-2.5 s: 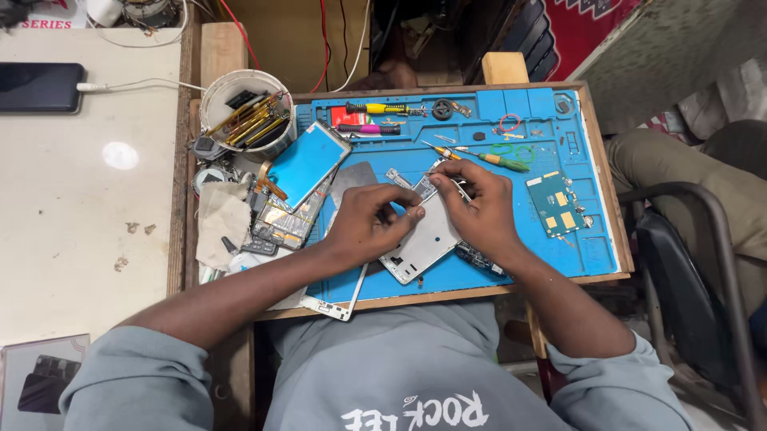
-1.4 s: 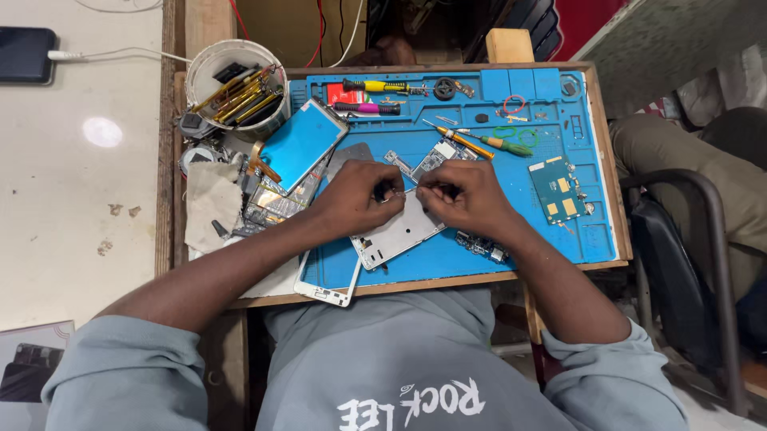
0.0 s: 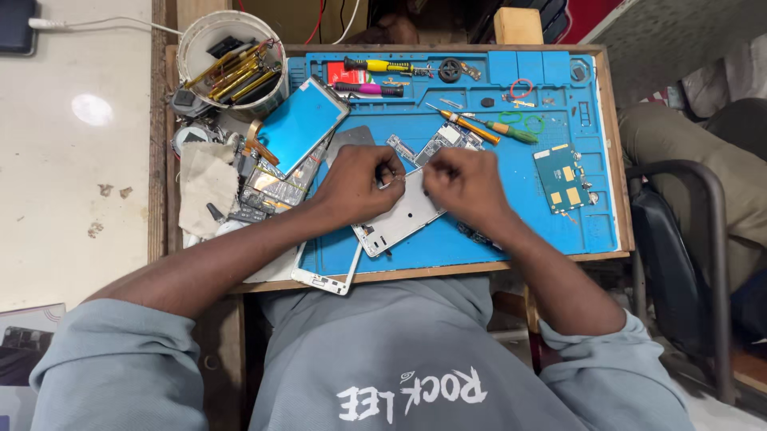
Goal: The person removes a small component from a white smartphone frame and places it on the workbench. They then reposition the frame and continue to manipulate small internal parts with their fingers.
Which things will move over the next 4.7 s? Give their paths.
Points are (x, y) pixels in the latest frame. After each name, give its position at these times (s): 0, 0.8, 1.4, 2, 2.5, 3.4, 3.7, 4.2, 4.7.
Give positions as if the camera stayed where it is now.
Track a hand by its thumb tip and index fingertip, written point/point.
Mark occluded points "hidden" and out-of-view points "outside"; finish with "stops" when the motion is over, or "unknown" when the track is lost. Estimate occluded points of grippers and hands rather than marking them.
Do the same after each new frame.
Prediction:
white smartphone frame: (401, 213) (402, 212) (398, 211) (400, 208) (405, 208) (406, 206) (407, 205) (402, 205) (377, 202)
left hand: (399, 185)/(396, 178) (402, 183)/(399, 175) (402, 179)/(399, 172) (403, 177)/(401, 170) (404, 181)/(401, 170) (405, 187)/(401, 169) (403, 186)/(399, 168) (409, 185)/(409, 164) (402, 182)/(400, 172)
right hand: (424, 173)/(428, 171) (421, 171)/(423, 167) (417, 172)/(422, 168) (419, 169)/(423, 165) (429, 161)/(432, 158) (431, 156)/(434, 154) (431, 159)/(434, 158) (448, 145)/(449, 139) (432, 179)/(432, 169)

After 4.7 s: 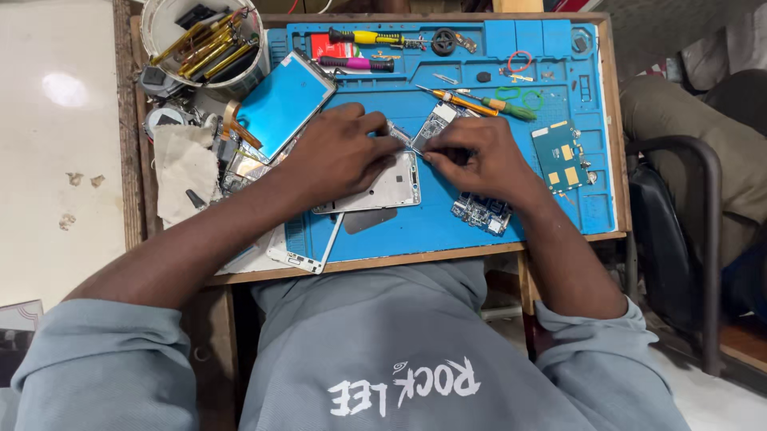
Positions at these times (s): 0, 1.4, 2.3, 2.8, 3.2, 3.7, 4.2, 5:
left hand: (395, 163)/(394, 152) (400, 220)/(396, 159) (399, 219)/(394, 157) (400, 218)/(393, 157) stops
right hand: (427, 160)/(427, 149) (425, 166)/(416, 160) (427, 172)/(418, 164) (432, 172)/(422, 167) (431, 171)/(422, 165) (433, 168)/(421, 158) (435, 184)/(420, 176) (431, 167)/(424, 155)

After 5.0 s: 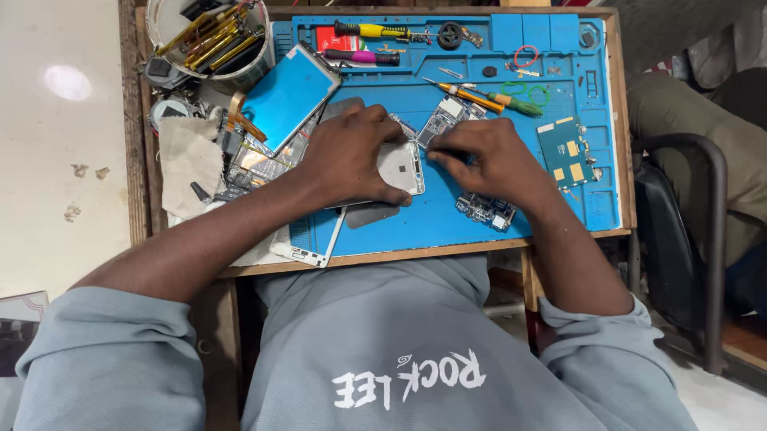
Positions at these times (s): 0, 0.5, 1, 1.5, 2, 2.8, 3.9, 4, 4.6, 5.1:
white smartphone frame: (374, 175) (372, 176) (372, 175) (373, 176) (373, 174) (373, 175) (372, 176) (373, 175) (363, 154) (417, 149)
left hand: (405, 205)/(396, 144) (403, 203)/(394, 144) (405, 204)/(396, 143) (404, 204)/(395, 144) (404, 204)/(394, 144) (404, 203)/(395, 144) (407, 200)/(389, 141) (407, 199)/(388, 141) (399, 164)/(381, 106) (395, 147)/(382, 83)
right hand: (436, 159)/(430, 147) (449, 172)/(426, 158) (443, 158)/(424, 140) (443, 162)/(424, 145) (445, 166)/(425, 149) (446, 164)/(427, 146) (435, 172)/(422, 156) (436, 174)/(423, 158) (439, 145)/(437, 136) (469, 109)/(470, 105)

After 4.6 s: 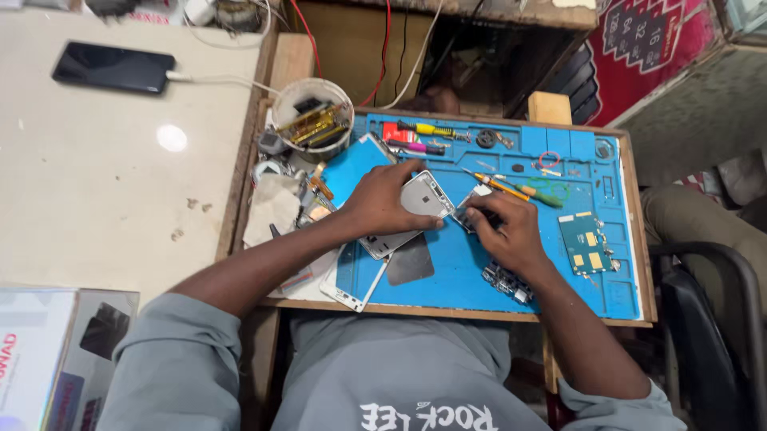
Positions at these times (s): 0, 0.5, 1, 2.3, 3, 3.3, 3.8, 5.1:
white smartphone frame: (405, 214) (452, 214) (459, 250) (439, 237) (461, 247) stops
left hand: (435, 225)/(424, 178) (434, 210)/(428, 161) (433, 248)/(411, 220) (398, 247)/(434, 192) (419, 267)/(434, 210) (411, 269)/(430, 217) (412, 268)/(426, 219) (413, 263)/(423, 215)
right hand: (470, 214)/(469, 206) (498, 186)/(498, 184) (470, 204)/(473, 197) (430, 287)/(427, 276) (445, 240)/(443, 230) (437, 242)/(435, 230) (437, 241)/(427, 227) (439, 255)/(424, 241)

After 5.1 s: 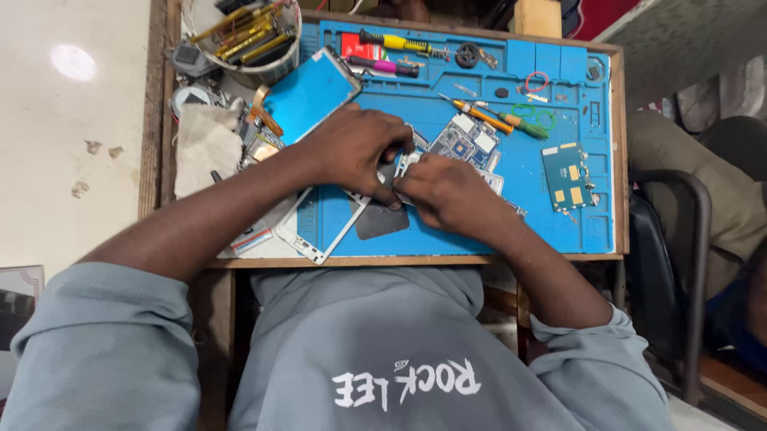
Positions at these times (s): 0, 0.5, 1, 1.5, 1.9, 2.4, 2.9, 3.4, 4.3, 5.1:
right hand: (419, 199)/(402, 184) (420, 199)/(402, 184) (419, 199)/(405, 187) (430, 157)/(428, 149) (427, 163)/(423, 152) (431, 182)/(418, 170) (431, 185)/(420, 176) (429, 194)/(418, 185) (427, 158)/(427, 150) (424, 173)/(413, 157)

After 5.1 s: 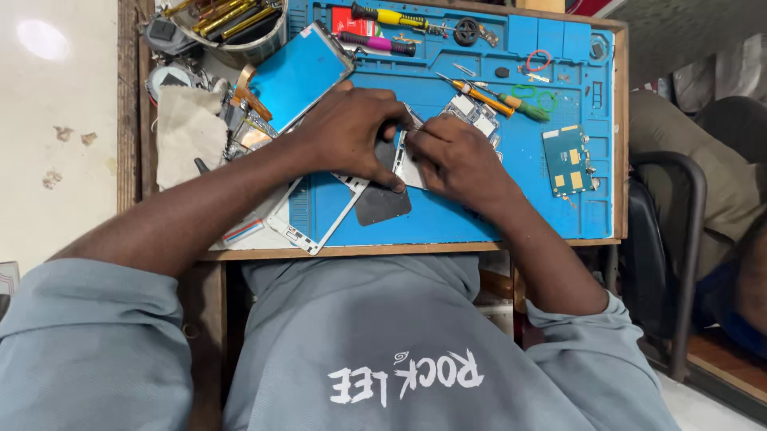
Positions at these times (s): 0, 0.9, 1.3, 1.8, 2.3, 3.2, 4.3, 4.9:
right hand: (421, 158)/(410, 140) (421, 153)/(412, 143) (419, 159)/(405, 148) (415, 160)/(400, 141) (424, 140)/(423, 132) (413, 132)/(415, 124) (428, 136)/(413, 124) (428, 141)/(413, 127)

